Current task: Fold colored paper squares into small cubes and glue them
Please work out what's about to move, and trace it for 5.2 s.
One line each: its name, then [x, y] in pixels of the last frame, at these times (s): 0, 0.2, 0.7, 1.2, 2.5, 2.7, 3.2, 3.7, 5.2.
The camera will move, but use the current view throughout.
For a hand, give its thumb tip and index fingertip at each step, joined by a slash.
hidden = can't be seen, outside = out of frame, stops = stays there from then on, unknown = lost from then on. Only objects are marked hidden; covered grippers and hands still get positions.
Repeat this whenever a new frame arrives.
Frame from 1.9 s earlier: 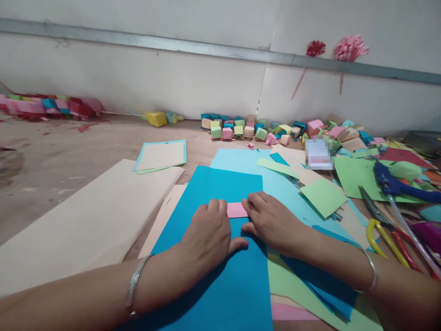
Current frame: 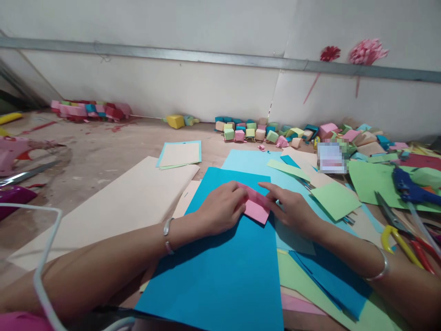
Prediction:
pink origami paper: [256, 205] [259, 204] [259, 216] [256, 216] [257, 213] [254, 212] [253, 207] [253, 198] [248, 208]
left hand: [246, 203]/[246, 202] [253, 216]/[244, 210] [253, 217]/[253, 200] [251, 224]/[240, 210] [254, 226]/[237, 211] [251, 230]/[233, 212] [248, 231]/[235, 216] [247, 205]/[238, 202] [247, 224]/[238, 204]
right hand: [268, 201]/[258, 186] [271, 197]/[262, 188] [271, 205]/[264, 210] [268, 208]/[267, 210] [266, 200]/[275, 202] [267, 202]/[277, 201] [263, 225]/[262, 214] [259, 208]/[265, 204] [260, 211]/[252, 209]

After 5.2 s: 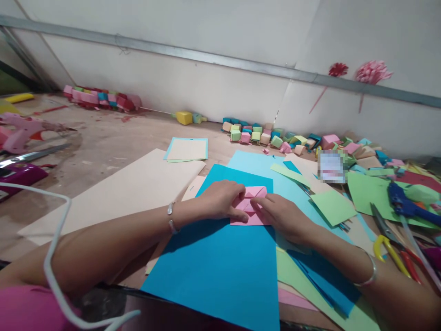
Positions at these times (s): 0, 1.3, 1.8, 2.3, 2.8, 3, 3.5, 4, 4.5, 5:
left hand: [249, 221]/[240, 202] [250, 221]/[240, 201] [248, 213]/[246, 206] [238, 198]/[242, 206] [248, 203]/[250, 206] [250, 205]/[249, 206] [229, 202]/[234, 204] [249, 219]/[240, 213] [248, 215]/[251, 214] [244, 204]/[238, 202]
right hand: [262, 210]/[254, 208] [280, 209]/[283, 215] [276, 215]/[266, 212] [274, 216]/[272, 221] [276, 213]/[272, 219] [277, 214]/[272, 221] [276, 214]/[272, 219] [277, 216]/[272, 222] [268, 226]/[266, 216] [266, 208]/[273, 209]

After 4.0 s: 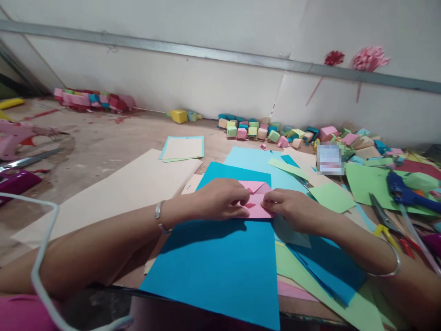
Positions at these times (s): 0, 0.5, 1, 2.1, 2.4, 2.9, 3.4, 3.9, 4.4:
pink origami paper: [254, 200] [252, 196] [252, 194] [247, 195] [250, 195] [248, 194] [252, 191] [245, 213] [243, 200]
left hand: [247, 215]/[238, 209] [246, 211]/[249, 210] [242, 201]/[236, 199] [228, 206]/[219, 195] [238, 202]/[219, 196] [230, 200]/[211, 188] [241, 187]/[241, 188] [247, 198]/[240, 194] [233, 189]/[239, 188]
right hand: [276, 210]/[271, 217] [267, 221]/[264, 211] [265, 203]/[271, 204] [286, 203]/[260, 208] [294, 204]/[274, 208] [295, 203]/[272, 210] unknown

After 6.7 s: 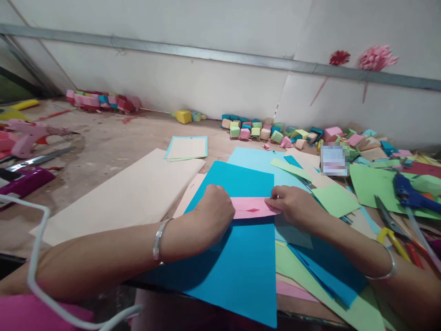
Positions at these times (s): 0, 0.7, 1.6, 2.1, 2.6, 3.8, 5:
pink origami paper: [252, 208] [252, 200] [262, 203] [257, 188] [253, 193] [265, 197] [265, 209]
left hand: [213, 217]/[214, 223] [241, 184]/[231, 186] [247, 194]/[253, 176] [256, 188]/[255, 178] unknown
right hand: [274, 203]/[272, 207] [268, 203]/[268, 201] [273, 194]/[272, 198] [271, 192]/[273, 192] [264, 197]/[265, 196] [269, 192]/[268, 189] [272, 194]/[268, 197]

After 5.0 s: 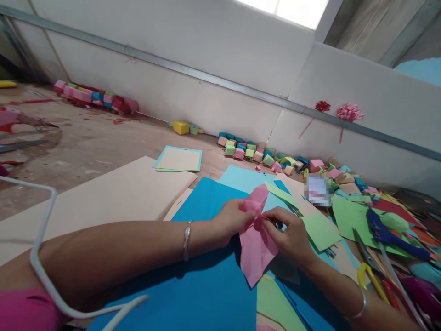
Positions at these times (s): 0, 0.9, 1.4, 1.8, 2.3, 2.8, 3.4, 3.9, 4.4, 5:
pink origami paper: [257, 235] [261, 241] [262, 233] [266, 236] [270, 239] [272, 239] [271, 244] [277, 241] [265, 243] [264, 243]
left hand: [261, 217]/[260, 215] [271, 220]/[264, 217] [258, 215]/[255, 208] [262, 221]/[261, 217] [264, 210]/[263, 207] [268, 216]/[262, 210] [271, 211]/[265, 214] [267, 206]/[263, 211] stops
right hand: [265, 220]/[261, 223] [267, 220]/[262, 217] [268, 213]/[267, 213] [268, 216]/[267, 215] [269, 214]/[267, 213] [269, 217]/[268, 214] [274, 213]/[279, 216] [282, 214]/[268, 213] [277, 207]/[271, 210] [276, 211]/[268, 217]

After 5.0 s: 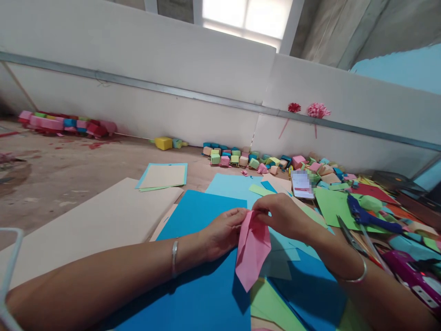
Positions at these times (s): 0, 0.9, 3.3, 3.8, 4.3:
pink origami paper: [252, 247] [248, 249] [236, 193] [248, 185] [256, 184]
right hand: [261, 214]/[254, 220] [261, 218]/[261, 225] [254, 203]/[252, 206] [254, 200]/[256, 203] [256, 202]/[257, 207]

